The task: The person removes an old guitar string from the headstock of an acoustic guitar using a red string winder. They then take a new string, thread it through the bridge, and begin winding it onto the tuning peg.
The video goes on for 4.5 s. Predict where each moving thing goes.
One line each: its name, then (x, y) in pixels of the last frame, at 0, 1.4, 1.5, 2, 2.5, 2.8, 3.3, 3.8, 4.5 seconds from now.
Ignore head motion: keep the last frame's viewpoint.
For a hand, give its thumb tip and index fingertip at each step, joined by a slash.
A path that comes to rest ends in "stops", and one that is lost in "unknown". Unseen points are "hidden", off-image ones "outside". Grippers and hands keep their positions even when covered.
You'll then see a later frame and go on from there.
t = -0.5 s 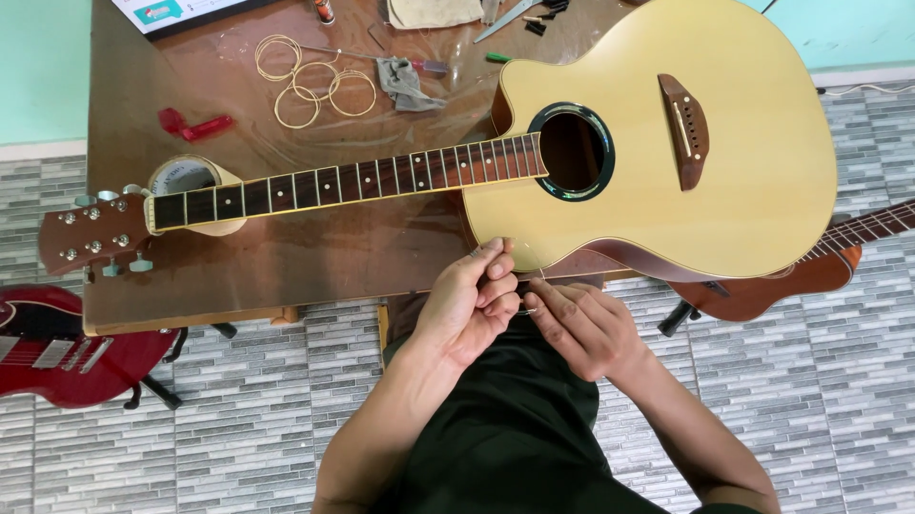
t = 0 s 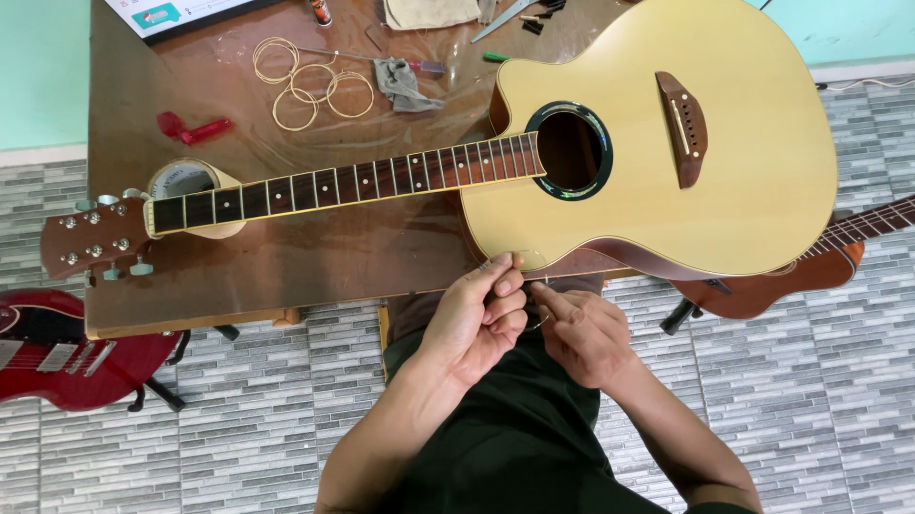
thin coiled guitar string: (526, 290) (509, 293) (509, 297) (519, 292) (525, 285) (540, 283) (541, 304) (543, 301) (532, 276)
left hand: (505, 255)/(517, 258) (491, 242)/(506, 247) (495, 243)/(509, 248) (515, 239)/(526, 248) (508, 235)/(520, 242) (478, 239)/(506, 222) (533, 335)/(535, 324) (526, 333)/(532, 328) (512, 310)/(519, 306)
right hand: (542, 307)/(541, 307) (516, 316)/(520, 322) (516, 318)/(519, 325) (513, 324)/(508, 330) (513, 306)/(516, 309) (522, 309)/(525, 316) (532, 337)/(539, 347) (534, 342)/(531, 349) (533, 310)/(531, 324)

